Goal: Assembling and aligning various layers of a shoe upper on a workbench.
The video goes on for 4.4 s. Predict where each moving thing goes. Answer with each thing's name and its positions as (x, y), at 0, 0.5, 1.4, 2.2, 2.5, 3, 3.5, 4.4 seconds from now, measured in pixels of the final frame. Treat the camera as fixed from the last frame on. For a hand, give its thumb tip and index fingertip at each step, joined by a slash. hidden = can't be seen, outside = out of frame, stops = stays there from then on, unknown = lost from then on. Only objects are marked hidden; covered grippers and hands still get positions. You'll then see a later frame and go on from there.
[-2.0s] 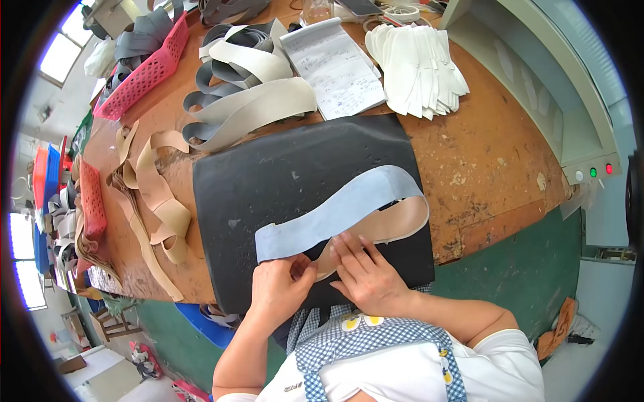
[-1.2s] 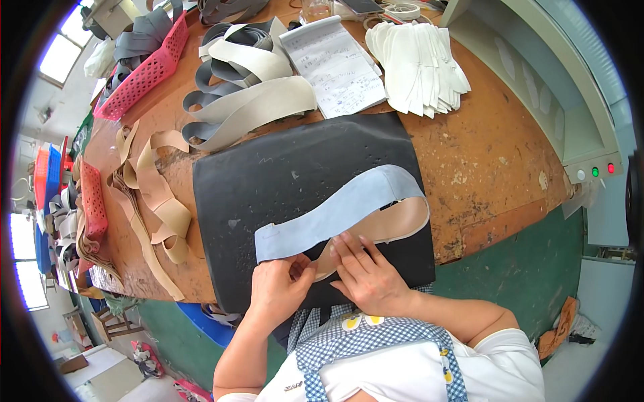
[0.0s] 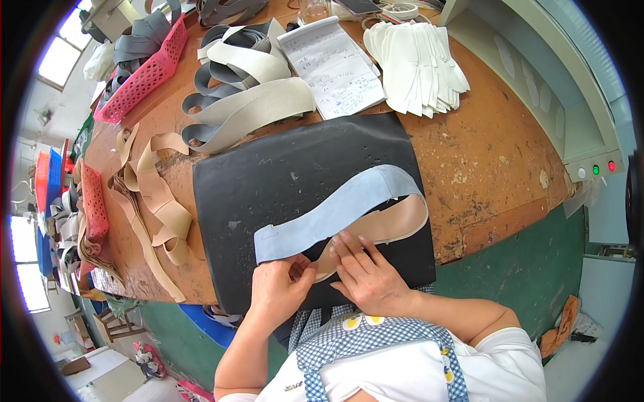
left hand: (312, 268)/(305, 268) (312, 267)/(305, 268) (311, 268)/(305, 268) (311, 268)/(304, 267) (312, 269)/(305, 268) (311, 267)/(304, 267) (313, 268)/(306, 268) (320, 278)/(311, 271)

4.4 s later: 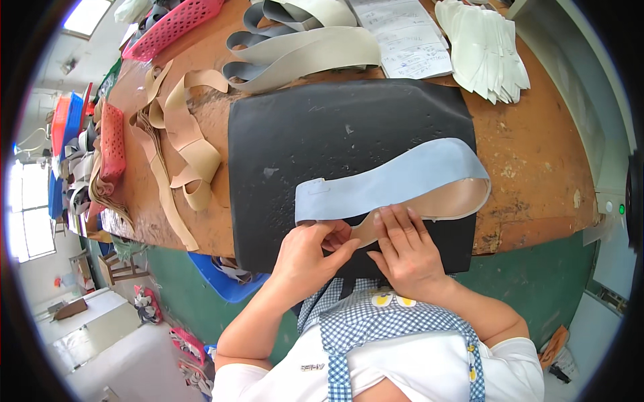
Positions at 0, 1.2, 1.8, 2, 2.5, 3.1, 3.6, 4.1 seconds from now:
light blue and tan shoe upper loop: (387, 187) (386, 201) (386, 202) (385, 203) (389, 181) (367, 161) (380, 150) (378, 159)
left hand: (354, 246)/(344, 236) (344, 245)/(338, 241) (347, 244)/(338, 241) (341, 246)/(331, 245) (332, 250)/(333, 237) (332, 244)/(335, 227) (349, 246)/(363, 233) (358, 250)/(365, 236)

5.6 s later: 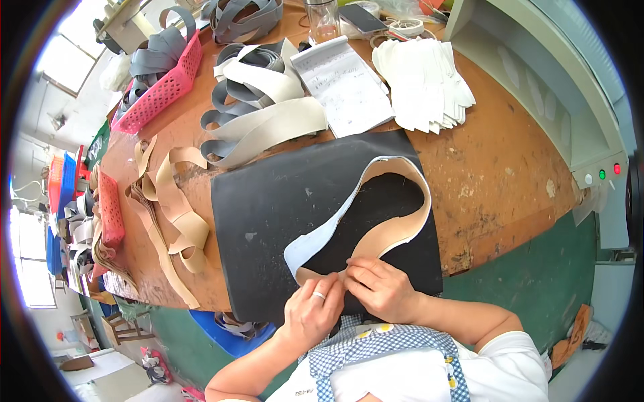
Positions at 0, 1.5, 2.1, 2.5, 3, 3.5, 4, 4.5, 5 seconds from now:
light blue and tan shoe upper loop: (342, 211) (340, 213) (340, 207) (334, 212) (333, 210) (332, 216) stops
left hand: (335, 295)/(340, 282) (335, 305)/(341, 289) (334, 296)/(341, 283) (327, 286)/(329, 280) (327, 291)/(330, 279) (322, 285)/(321, 279) (326, 291)/(327, 279) (325, 286)/(326, 280) (324, 282)/(322, 282)
right hand: (358, 292)/(349, 276) (361, 300)/(350, 288) (357, 303)/(351, 289) (356, 303)/(349, 291) (353, 303)/(344, 288) (354, 303)/(341, 288) (353, 300)/(340, 284) stops

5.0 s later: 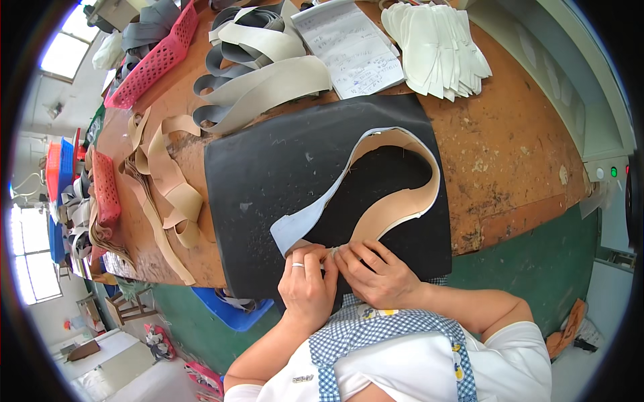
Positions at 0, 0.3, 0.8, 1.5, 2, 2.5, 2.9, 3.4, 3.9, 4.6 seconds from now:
light blue and tan shoe upper loop: (336, 187) (336, 186) (328, 195) (330, 193) (329, 191) (329, 190) (330, 188) (324, 192) stops

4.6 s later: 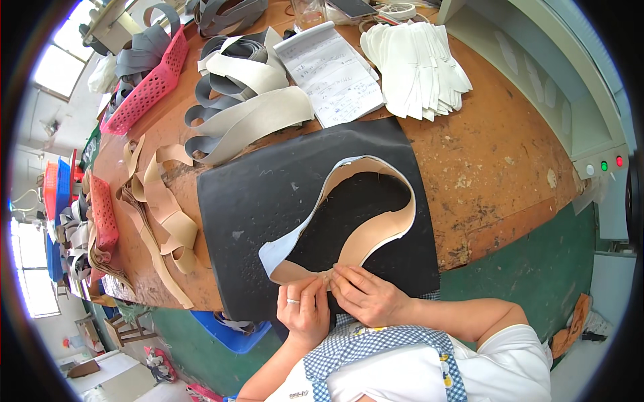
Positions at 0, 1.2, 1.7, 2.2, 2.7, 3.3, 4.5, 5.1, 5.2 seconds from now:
left hand: (320, 283)/(319, 283) (320, 290)/(322, 282) (321, 289)/(323, 283) (323, 290)/(324, 282) (323, 290)/(323, 283) (323, 287)/(324, 283) (326, 288)/(325, 273) (328, 299)/(328, 281) (329, 299)/(328, 280)
right hand: (347, 304)/(338, 286) (348, 304)/(336, 284) (349, 302)/(337, 285) (353, 298)/(339, 283) (356, 299)/(339, 285) (356, 296)/(341, 283) (349, 296)/(335, 275) (350, 291)/(338, 274) (349, 288)/(337, 273)

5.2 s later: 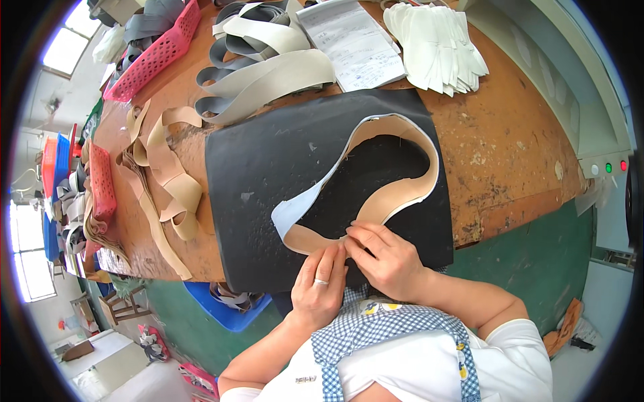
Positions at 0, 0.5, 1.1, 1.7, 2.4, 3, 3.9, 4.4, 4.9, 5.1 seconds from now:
right hand: (362, 258)/(352, 241) (367, 261)/(355, 245) (371, 259)/(358, 245) (357, 267)/(351, 249) (361, 260)/(352, 243) (366, 251)/(355, 238) (368, 255)/(353, 243) (365, 255)/(353, 243) (371, 264)/(353, 245) (378, 263)/(359, 244)

